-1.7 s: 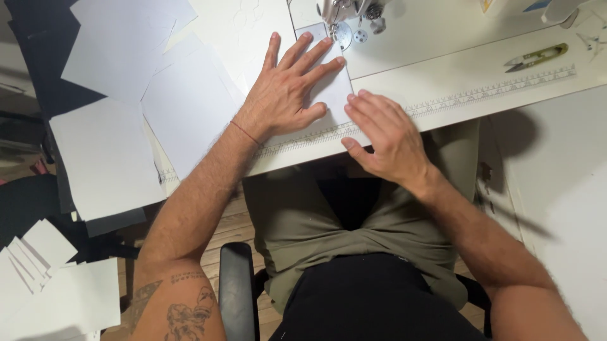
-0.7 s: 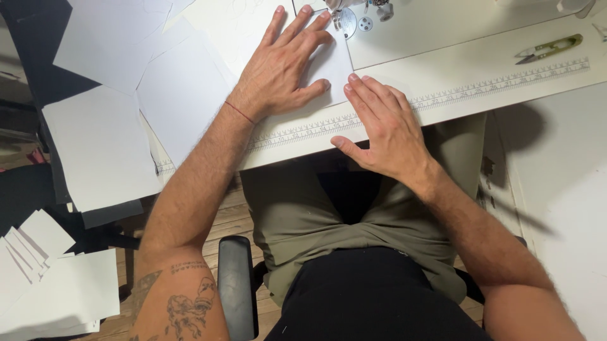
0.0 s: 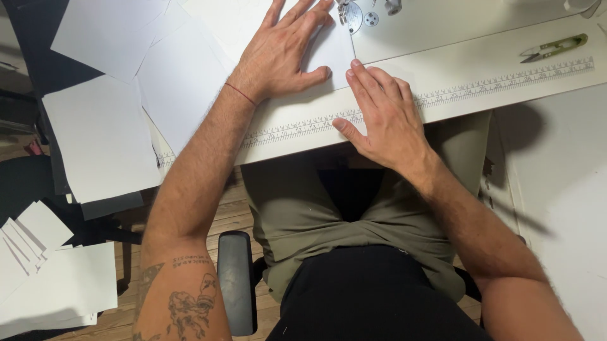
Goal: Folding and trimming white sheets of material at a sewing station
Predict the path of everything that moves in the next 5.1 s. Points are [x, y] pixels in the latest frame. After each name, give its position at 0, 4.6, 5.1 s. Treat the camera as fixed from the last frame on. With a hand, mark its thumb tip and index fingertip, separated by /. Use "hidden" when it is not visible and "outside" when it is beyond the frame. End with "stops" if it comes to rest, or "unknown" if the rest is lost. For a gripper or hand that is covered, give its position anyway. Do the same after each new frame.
right hand: [334, 120]/[349, 70] [514, 54]/[552, 3] [508, 54]/[542, 17]

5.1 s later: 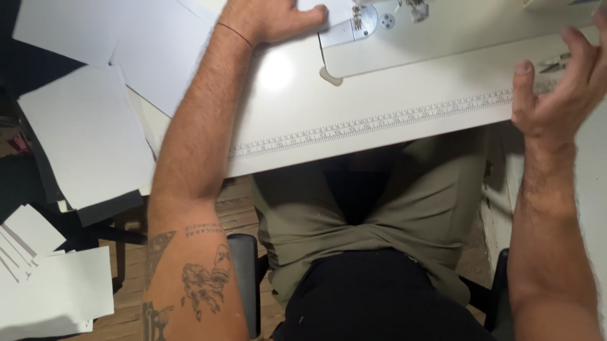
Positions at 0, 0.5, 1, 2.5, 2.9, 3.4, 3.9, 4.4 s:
white sheet with stitched hem: hidden outside outside hidden hidden [207, 75] [208, 78] [211, 78]
yellow-green thread snips: [560, 63] [560, 63] [560, 63] [429, 120] [322, 79] [251, 32] [243, 25] [244, 22]
right hand: [524, 65]/[561, 28] [432, 6]/[421, 0] outside [421, 114]/[412, 118] [323, 60]/[301, 90] [248, 4]/[243, 40] outside/[236, 31] outside/[238, 27]

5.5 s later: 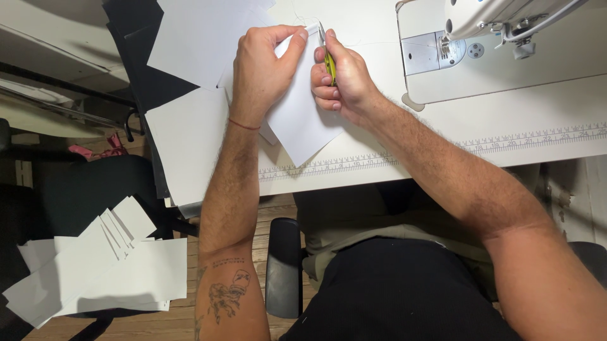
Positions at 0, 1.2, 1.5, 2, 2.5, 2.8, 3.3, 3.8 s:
white sheet with stitched hem: [300, 102] [296, 102] [298, 99] [259, 116] [380, 227] [387, 218] [426, 248] [564, 267]
yellow-green thread snips: [328, 57] [325, 55] [327, 48] [389, 79] [445, 137] [496, 138] [583, 180] outside
left hand: [302, 33]/[307, 36] [300, 31]/[305, 34] [298, 29]/[302, 32] [278, 98]/[277, 106] [317, 214]/[309, 195] [327, 237]/[330, 209] [399, 257]/[384, 229] [551, 305]/[551, 300]
right hand: [330, 29]/[322, 60] [327, 28]/[323, 59] [332, 23]/[323, 56] [346, 108]/[379, 95] [391, 165]/[434, 158] [436, 159]/[479, 164] [521, 185]/[543, 192] [599, 231]/outside

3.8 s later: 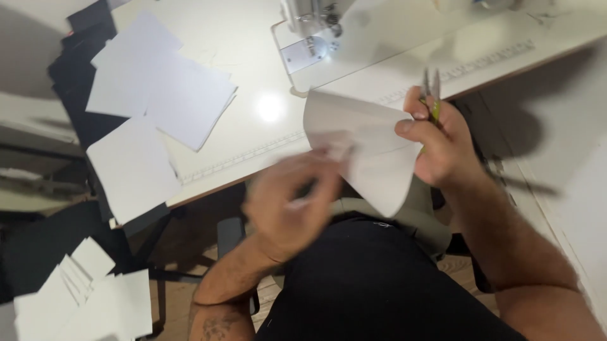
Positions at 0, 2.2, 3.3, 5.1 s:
yellow-green thread snips: [432, 98] hidden [473, 43] [473, 43]
white sheet with folded edge: hidden [203, 120] [312, 128] [326, 118]
stack of white sheets: [192, 99] [194, 118] [146, 145] [145, 151]
left hand: [337, 160]/[329, 153] [232, 161]/[236, 161] [91, 170]/[86, 144] unknown
right hand: [404, 128]/[427, 122] [374, 106]/[374, 73] [317, 118]/[314, 117] [344, 101]/[354, 114]

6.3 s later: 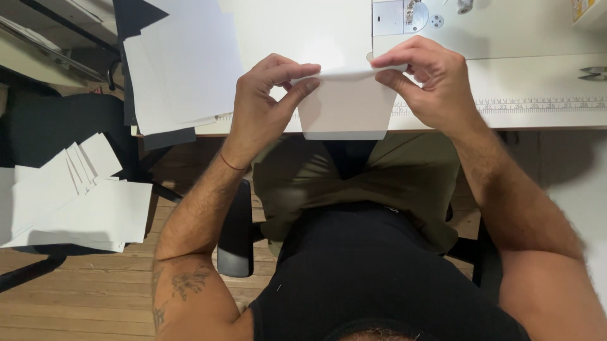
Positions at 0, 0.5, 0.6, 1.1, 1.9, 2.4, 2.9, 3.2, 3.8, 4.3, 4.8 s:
white sheet with folded edge: [346, 102] [359, 108] [361, 109] [369, 110] [381, 120] [387, 123] [388, 113] [387, 114] [383, 118] [344, 94] [341, 96]
left hand: [316, 83]/[320, 68] [333, 87]/[335, 82] [337, 87]/[338, 85] [340, 88]/[340, 93] [373, 124]/[365, 115] [387, 122]/[379, 116] [371, 119]/[361, 112] [376, 119]/[367, 112] [362, 125]/[360, 111] [372, 147]/[365, 141] [400, 142]/[391, 120]
right hand: [375, 78]/[373, 62] [391, 80]/[394, 75] [395, 83]/[396, 77] [396, 87]/[399, 83] [386, 125]/[395, 115] [384, 124]/[395, 120] [400, 121]/[417, 104] [385, 127]/[397, 103] [410, 113]/[407, 118] [390, 91]/[383, 90] [389, 114]/[385, 92]

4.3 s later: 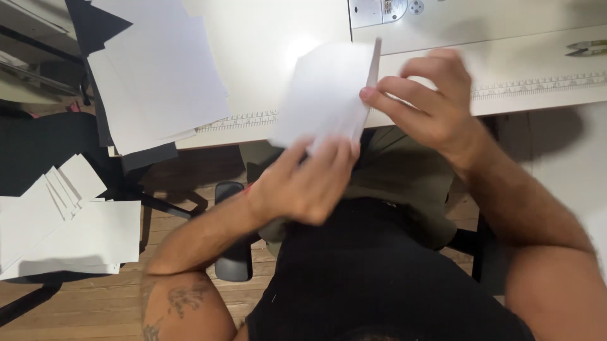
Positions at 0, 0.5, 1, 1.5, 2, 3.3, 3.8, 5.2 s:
white sheet with folded edge: [324, 99] [323, 97] [329, 91] [329, 88] [328, 86] [361, 104] [360, 102] [367, 103]
left hand: [359, 155]/[351, 149] [389, 140]/[377, 118] [372, 104]/[386, 60] [369, 106]/[380, 58] [367, 108]/[382, 61] [350, 63]/[361, 53] [339, 68]/[360, 50] [357, 105]/[352, 59]
right hand: [373, 91]/[366, 91] [375, 111]/[369, 88] [364, 120]/[369, 92] [369, 130]/[371, 107] [371, 120]/[370, 115] [391, 68]/[388, 63] [397, 63]/[387, 63] [395, 105]/[396, 64]

